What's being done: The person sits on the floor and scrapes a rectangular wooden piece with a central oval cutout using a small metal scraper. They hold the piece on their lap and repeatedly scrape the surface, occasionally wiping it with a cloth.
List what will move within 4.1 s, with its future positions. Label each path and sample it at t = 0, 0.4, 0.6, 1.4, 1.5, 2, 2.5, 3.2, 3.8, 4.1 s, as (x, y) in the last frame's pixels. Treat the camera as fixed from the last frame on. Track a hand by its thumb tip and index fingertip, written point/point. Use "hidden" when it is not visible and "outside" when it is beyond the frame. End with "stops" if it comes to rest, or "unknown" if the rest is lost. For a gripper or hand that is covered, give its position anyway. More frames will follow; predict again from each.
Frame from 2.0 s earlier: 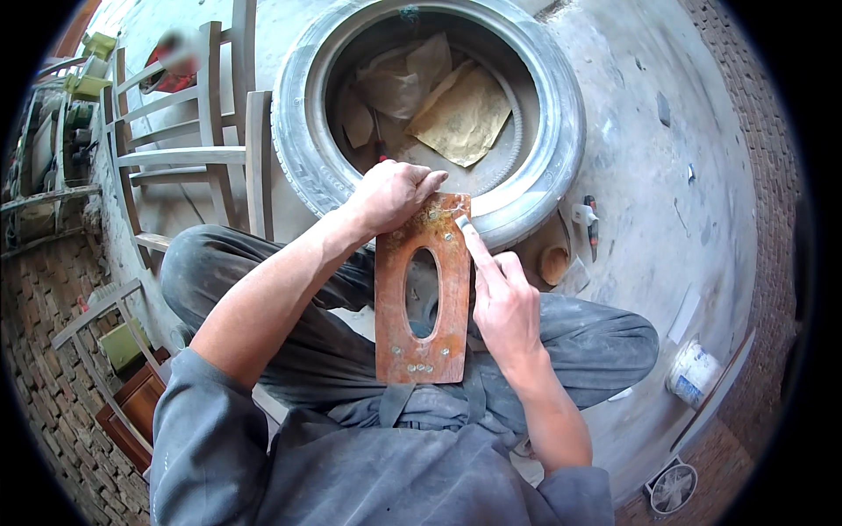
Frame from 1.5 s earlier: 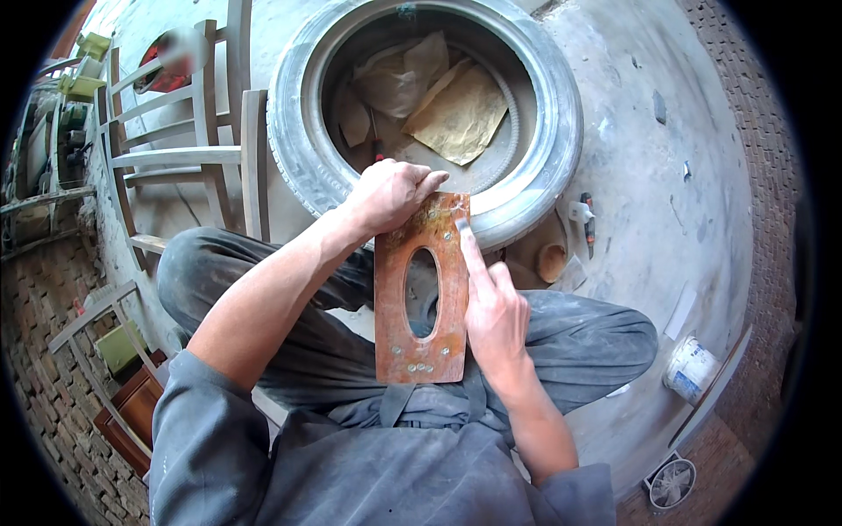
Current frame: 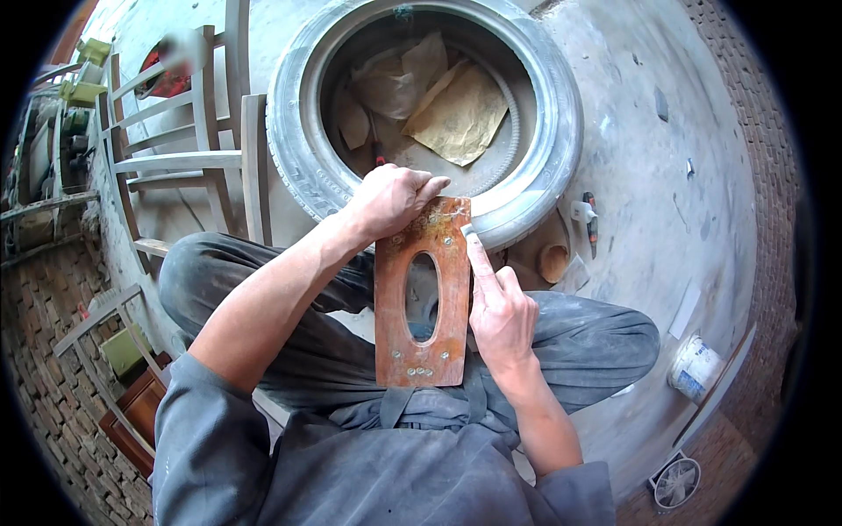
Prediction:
small metal scraper with wooden handle: (471, 237) (472, 217) (471, 228) (471, 237) (469, 223) (479, 239) stops

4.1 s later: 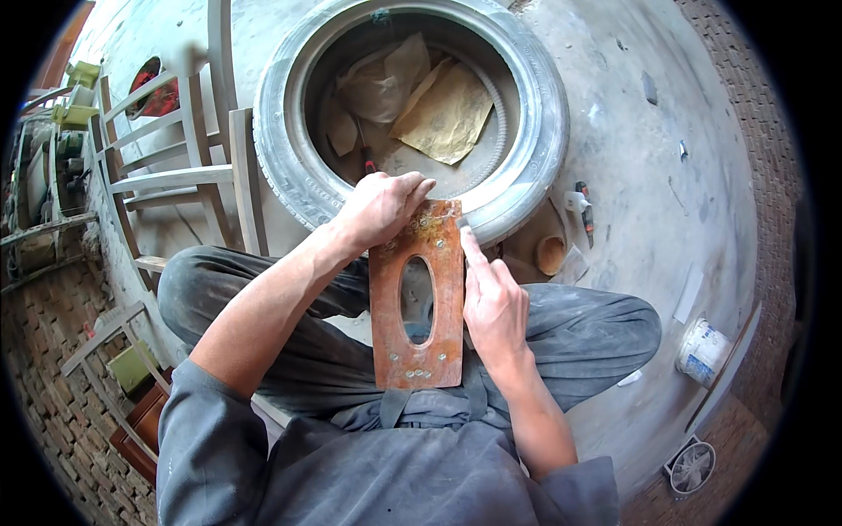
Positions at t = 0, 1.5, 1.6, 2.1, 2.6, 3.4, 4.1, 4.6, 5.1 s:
left hand: (427, 186)/(417, 192) (429, 186)/(410, 209) stops

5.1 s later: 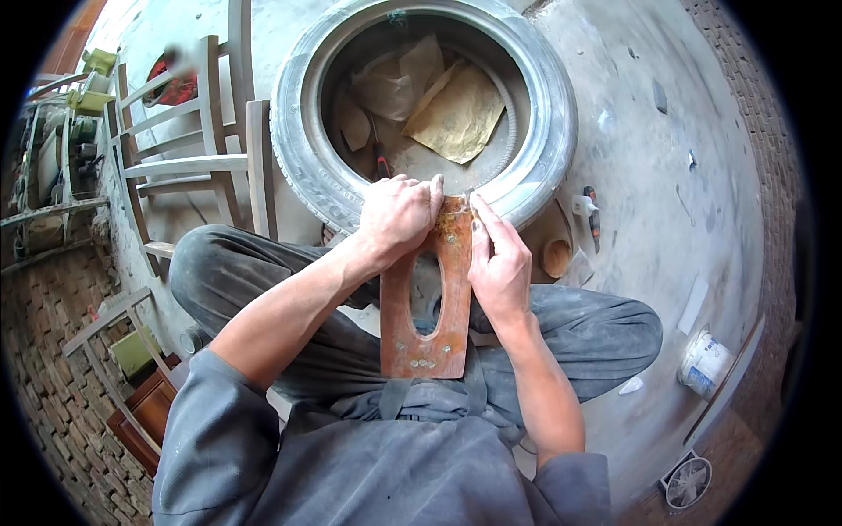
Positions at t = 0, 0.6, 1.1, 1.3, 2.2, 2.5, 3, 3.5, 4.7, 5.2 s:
left hand: (439, 184)/(423, 202) (420, 165)/(423, 192) (411, 164)/(416, 181) (413, 169)/(417, 184) (418, 170)/(420, 184) (420, 170)/(422, 184) (420, 170)/(423, 181) (422, 170)/(424, 182) (426, 174)/(428, 181) (431, 174)/(432, 180)
right hand: (476, 233)/(473, 197) (495, 250)/(474, 221) (505, 249)/(472, 223) (504, 249)/(473, 223) (501, 250)/(470, 222) (504, 247)/(471, 221) (503, 247)/(473, 221) (509, 248)/(478, 222) stops

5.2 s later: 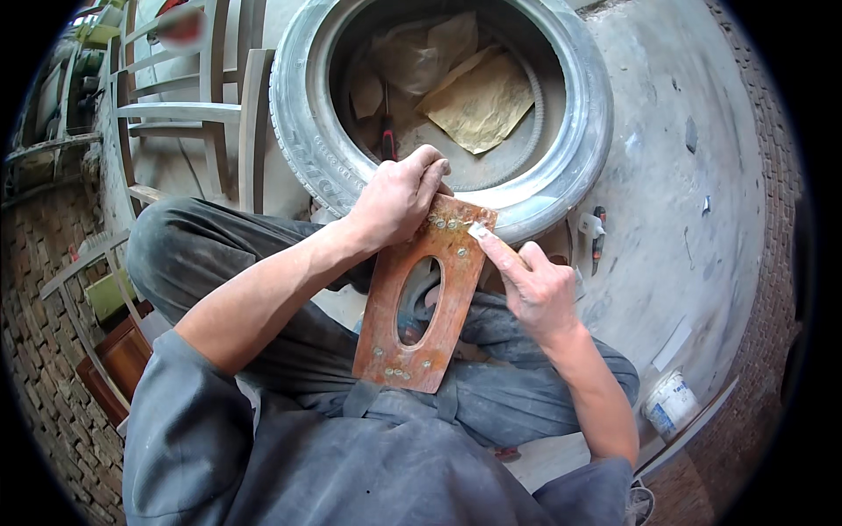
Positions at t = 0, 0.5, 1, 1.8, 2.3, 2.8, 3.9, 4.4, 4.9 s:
small metal scraper with wooden handle: (483, 235) (474, 232) (458, 221) (477, 235) (477, 231) (479, 233) (488, 237) (489, 235) (488, 244)
left hand: (441, 168)/(440, 173) (439, 166)/(439, 173) (443, 165)/(443, 172) (442, 163)/(443, 171) (444, 167)/(445, 170) (445, 167)/(446, 170) (463, 183)/(439, 194) stops
right hand: (509, 269)/(484, 236) (502, 264)/(473, 234) (487, 258)/(459, 221) (486, 279)/(480, 237) (486, 278)/(479, 233) (488, 278)/(480, 235) (481, 283)/(489, 241) (481, 271)/(492, 231) (479, 284)/(487, 245)

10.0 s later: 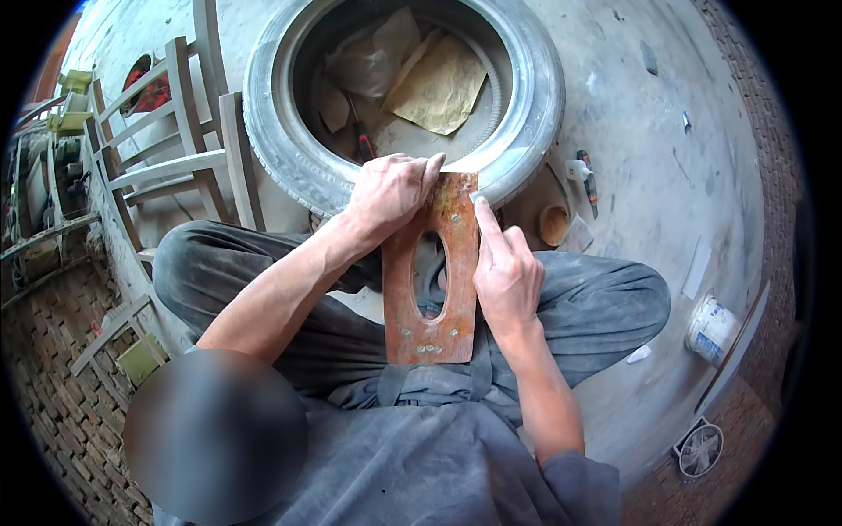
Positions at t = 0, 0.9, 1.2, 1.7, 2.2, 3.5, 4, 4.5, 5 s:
small metal scraper with wooden handle: (479, 201) (492, 200) (479, 203) (479, 206) (476, 207) (501, 183) (507, 169) (512, 233) (493, 221)
left hand: (440, 161)/(422, 177) (440, 162)/(424, 173) (440, 161)/(423, 176) (440, 160)/(424, 174) (440, 161)/(423, 173) (435, 156)/(420, 169) (442, 157)/(425, 172) (415, 166)/(411, 159) (429, 171)/(424, 174)
right hand: (487, 241)/(480, 202) (495, 233)/(491, 194) (489, 239)/(482, 199) (484, 245)/(481, 205) (483, 240)/(479, 202) (462, 188)/(481, 204) (461, 172)/(484, 185) (476, 244)/(500, 216) (468, 230)/(491, 192)

